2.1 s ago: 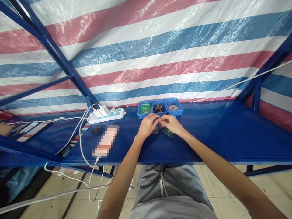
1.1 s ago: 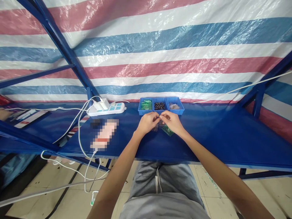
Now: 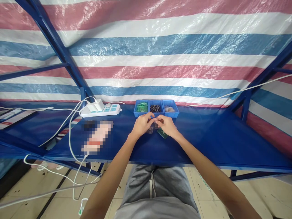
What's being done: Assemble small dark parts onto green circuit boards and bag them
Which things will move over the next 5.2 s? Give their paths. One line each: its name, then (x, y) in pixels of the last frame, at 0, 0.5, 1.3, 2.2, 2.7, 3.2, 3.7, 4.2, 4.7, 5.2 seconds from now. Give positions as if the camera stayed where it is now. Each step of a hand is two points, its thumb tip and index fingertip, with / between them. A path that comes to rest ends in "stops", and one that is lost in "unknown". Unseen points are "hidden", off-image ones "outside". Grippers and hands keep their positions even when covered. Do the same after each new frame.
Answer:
green circuit board in clear bag: (162, 133) (162, 133) (162, 133) (162, 133) (162, 133) (162, 133) (162, 133) (162, 133) (166, 131) (163, 126)
tiny clear packet: (155, 119) (156, 120) (156, 120) (155, 119) (155, 120) (165, 108) (170, 110) stops
left hand: (156, 119)/(155, 118) (155, 121)/(157, 119) (155, 118)/(157, 117) (154, 118)/(156, 118) (154, 119)/(157, 120) (150, 119)/(152, 118) (148, 123)/(149, 120) (158, 126)/(157, 123) (164, 137)/(165, 126) (162, 129)/(162, 127)
right hand: (155, 121)/(156, 123) (155, 121)/(156, 122) (156, 122)/(155, 124) (155, 121)/(155, 123) (157, 121)/(157, 124) (162, 105)/(161, 109) (157, 122)/(155, 124) (166, 119)/(164, 121) (165, 122)/(163, 122) (162, 116)/(163, 122)

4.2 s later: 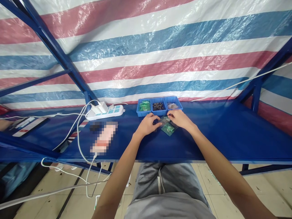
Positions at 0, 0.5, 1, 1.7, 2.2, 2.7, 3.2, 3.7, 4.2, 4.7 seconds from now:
green circuit board in clear bag: (168, 129) (169, 129) (166, 124) (161, 118) (160, 117) (158, 115) (157, 115) (158, 114) (159, 118) (161, 115)
left hand: (162, 124)/(160, 121) (169, 134)/(169, 123) (166, 126)/(165, 125) (158, 116)/(159, 114) (162, 120)/(158, 118) (161, 118)/(158, 114) (160, 119)/(157, 120) (160, 118)/(157, 120) (157, 115)/(155, 112) (162, 119)/(161, 119)
right hand: (170, 116)/(168, 118) (168, 119)/(167, 119) (165, 113)/(166, 119) (162, 118)/(166, 120) (162, 115)/(166, 119) (161, 116)/(163, 119) (161, 117)/(163, 118) (160, 118)/(163, 119) (159, 117)/(165, 121) (162, 113)/(164, 117)

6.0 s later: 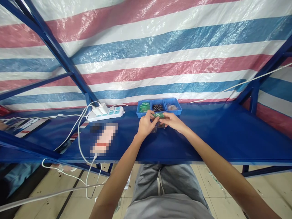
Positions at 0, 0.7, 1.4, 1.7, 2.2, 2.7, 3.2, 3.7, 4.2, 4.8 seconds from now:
green circuit board in clear bag: (158, 116) (157, 115) (142, 107) stops
small clear bag of parts: (162, 125) (162, 125) (162, 125) (162, 125) (162, 125) (161, 123) (162, 120) (165, 115) (162, 118) (159, 117)
left hand: (158, 118)/(155, 114) (154, 118)/(156, 111) (145, 118)/(142, 109) (144, 116)/(143, 108) (156, 122)/(158, 120) (156, 121)/(158, 120) (158, 119)/(160, 119) (158, 118)/(158, 118) (160, 122)/(162, 116) (157, 117)/(158, 121)
right hand: (159, 121)/(158, 119) (160, 118)/(158, 118) (147, 109)/(144, 108) (159, 108)/(154, 107) (166, 119)/(164, 119) (164, 126)/(163, 123) (166, 119)/(164, 121) (168, 114)/(166, 110) (165, 116)/(166, 113) (160, 119)/(162, 122)

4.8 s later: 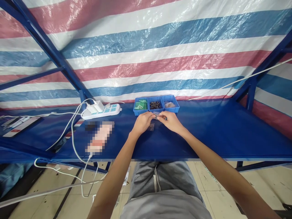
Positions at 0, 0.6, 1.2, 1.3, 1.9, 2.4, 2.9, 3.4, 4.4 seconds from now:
left hand: (154, 115)/(154, 119) (155, 116)/(155, 116) (153, 115)/(153, 110) (153, 115)/(155, 111) (153, 118)/(155, 109) (153, 116)/(155, 116) (153, 117)/(154, 118) (157, 120)/(158, 114) (157, 119)/(158, 112)
right hand: (157, 117)/(159, 120) (159, 118)/(160, 120) (161, 112)/(159, 114) (161, 113)/(159, 114) (159, 115)/(157, 117) (160, 112)/(158, 113) (160, 112)/(156, 117) (160, 114)/(160, 115) (162, 115)/(159, 112)

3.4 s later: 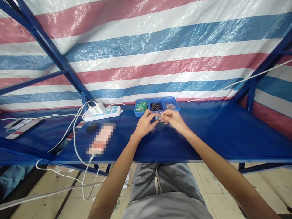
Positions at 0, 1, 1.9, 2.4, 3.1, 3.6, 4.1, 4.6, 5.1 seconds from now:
small clear bag of parts: (158, 117) (157, 115) (170, 107) stops
small clear bag of parts: (173, 125) (173, 125) (173, 125) (173, 125) (162, 121) (160, 119) (158, 119) (157, 119) (156, 117)
left hand: (158, 121)/(159, 116) (158, 120)/(159, 114) (153, 117)/(154, 111) (153, 117)/(155, 115) (154, 119)/(156, 117) (157, 121)/(157, 117) (155, 121)/(158, 118) (155, 120)/(156, 117) (154, 117)/(155, 117)
right hand: (162, 116)/(162, 116) (163, 116)/(160, 114) (174, 103)/(175, 101) (173, 127)/(174, 122) (162, 118)/(164, 116) (161, 117)/(162, 116) (162, 118)/(162, 116) (160, 119)/(159, 117) (158, 119)/(157, 123)

